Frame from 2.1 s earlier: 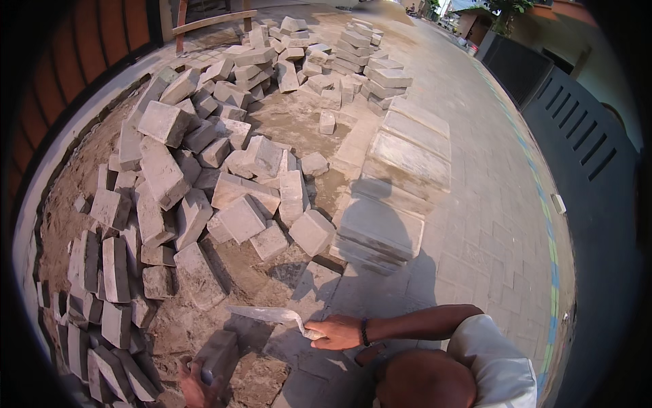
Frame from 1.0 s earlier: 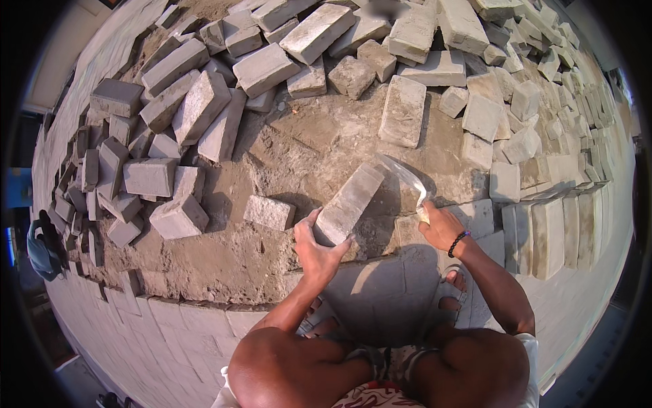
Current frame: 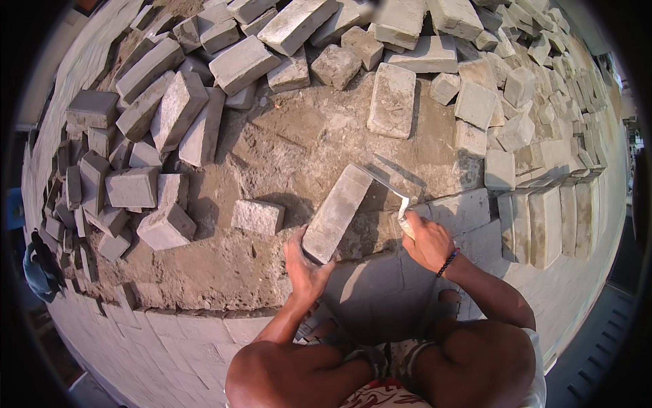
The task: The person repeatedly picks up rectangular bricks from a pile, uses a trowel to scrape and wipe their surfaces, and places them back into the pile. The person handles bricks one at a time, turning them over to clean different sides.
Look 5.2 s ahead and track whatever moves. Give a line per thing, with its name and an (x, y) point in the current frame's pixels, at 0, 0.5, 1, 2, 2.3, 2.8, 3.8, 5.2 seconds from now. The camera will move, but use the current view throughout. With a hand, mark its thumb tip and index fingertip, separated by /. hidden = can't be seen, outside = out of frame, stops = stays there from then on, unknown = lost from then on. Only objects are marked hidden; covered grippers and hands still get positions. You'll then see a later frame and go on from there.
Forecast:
metal trowel with pale handle: (392, 191) (400, 179) (407, 179) (387, 197) (356, 227) (331, 252) (350, 226) (329, 250)
gray rectangular paving brick: (337, 213) (334, 208) (337, 205) (313, 239) (314, 238) (310, 247) (298, 264) (277, 269)
left hand: (335, 255)/(304, 228) (347, 238)/(317, 198) (341, 237)/(309, 193) (321, 258)/(281, 229) (325, 260)/(286, 231) (317, 273)/(284, 245) (300, 303)/(264, 272) (268, 298)/(253, 282)
right hand: (407, 242)/(408, 222) (419, 232)/(422, 213) (427, 252)/(431, 225) (413, 263)/(416, 237) (384, 281)/(385, 260) (378, 299)/(379, 278) (378, 271)/(378, 253) (385, 272)/(379, 259)

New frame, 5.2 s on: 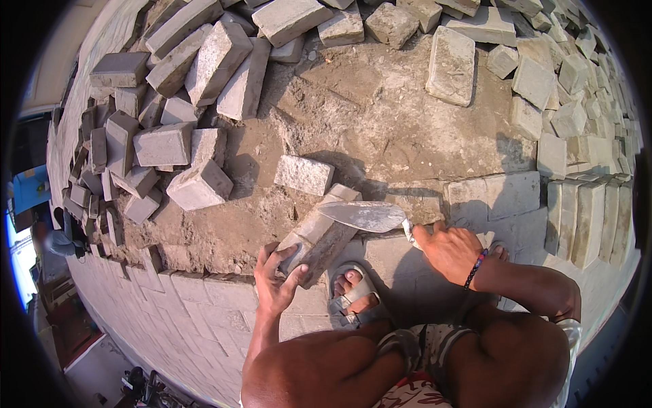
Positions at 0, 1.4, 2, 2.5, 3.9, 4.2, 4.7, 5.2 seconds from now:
metal trowel with pale handle: (379, 217) (400, 200) (416, 178) (446, 152) (445, 143) (413, 249) (411, 254) (444, 165)
gray rectangular paving brick: (320, 235) (331, 209) (360, 202) (371, 210) (383, 190) (385, 191) (396, 193) (390, 212)
left hand: (308, 267)/(291, 248) (329, 256)/(301, 210) (351, 241)/(331, 193) (334, 235)/(345, 194) (333, 212)/(368, 196) (335, 217)/(369, 201) (349, 223)/(382, 210) (347, 227)/(381, 216)
right hand: (436, 246)/(431, 232) (443, 254)/(444, 227) (477, 236)/(469, 205) (448, 257)/(451, 210) (459, 190)/(462, 171) (462, 260)/(460, 238) (457, 254)/(455, 234) (462, 220)/(467, 204)

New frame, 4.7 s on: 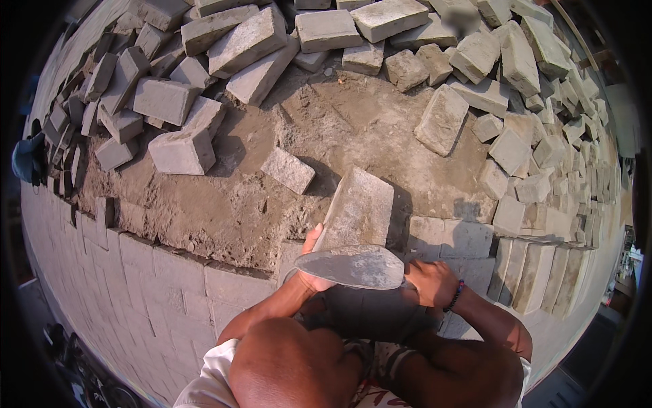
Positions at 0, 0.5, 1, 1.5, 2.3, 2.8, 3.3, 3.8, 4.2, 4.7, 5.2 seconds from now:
metal trowel with pale handle: (365, 268) (410, 198) (445, 222) (466, 272) (444, 312) (458, 292) (465, 267) (457, 260) (471, 270) (469, 272) (451, 224)
gray rectangular paving brick: (356, 217) (347, 233) (323, 216) (317, 176) (506, 266) (498, 268) stops
gray rectangular paving brick: (248, 42) (248, 42) (248, 42) (248, 42) (248, 42) (248, 42) (248, 42) (248, 42) (246, 39) (202, 61) (391, 155)
left hand: (316, 225)/(347, 223) (313, 229)/(345, 228) (331, 216)/(340, 206) (323, 221)/(375, 189) (530, 277)/(544, 288) (434, 173)/(453, 162) (280, 240)/(289, 217) (274, 69)/(288, 27) (262, 63)/(277, 39) (210, 85)/(218, 36) (373, 165)/(386, 96)
right hand: (407, 277)/(408, 258) (416, 249)/(423, 236) (433, 266)/(441, 253) (451, 299)/(456, 292) (426, 338)/(427, 336) (442, 323)/(443, 314) (443, 309)/(452, 298) (438, 307)/(446, 295) (443, 312)/(452, 313) (442, 311)/(457, 302) (427, 272)/(428, 263)

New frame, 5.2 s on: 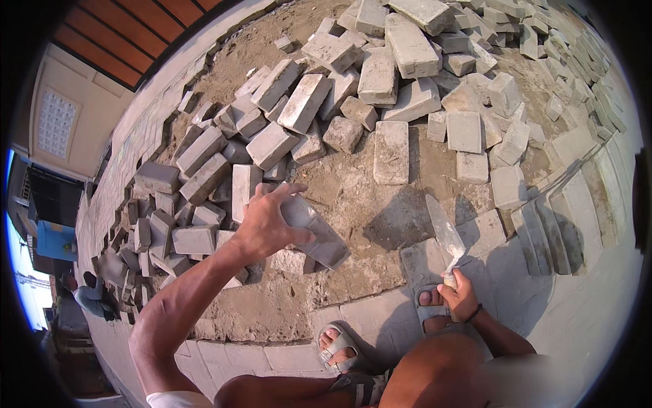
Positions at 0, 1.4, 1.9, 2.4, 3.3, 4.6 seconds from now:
metal trowel with pale handle: (446, 237) (382, 194) (355, 207) (375, 209) (382, 200) (389, 202)
gray rectangular paving brick: (311, 231) (348, 212) (342, 216) (343, 216) (340, 220) (341, 223)
left hand: (306, 242)/(297, 190) (316, 216)/(303, 214) (309, 223)/(300, 221) (310, 225)/(302, 223) (306, 234)/(297, 230) (333, 245)/(307, 228)
right hand: (440, 291)/(443, 281) (400, 229)/(400, 220) (398, 247)/(399, 234) (401, 249)/(403, 237) (399, 240)/(401, 228) (402, 244)/(405, 233)

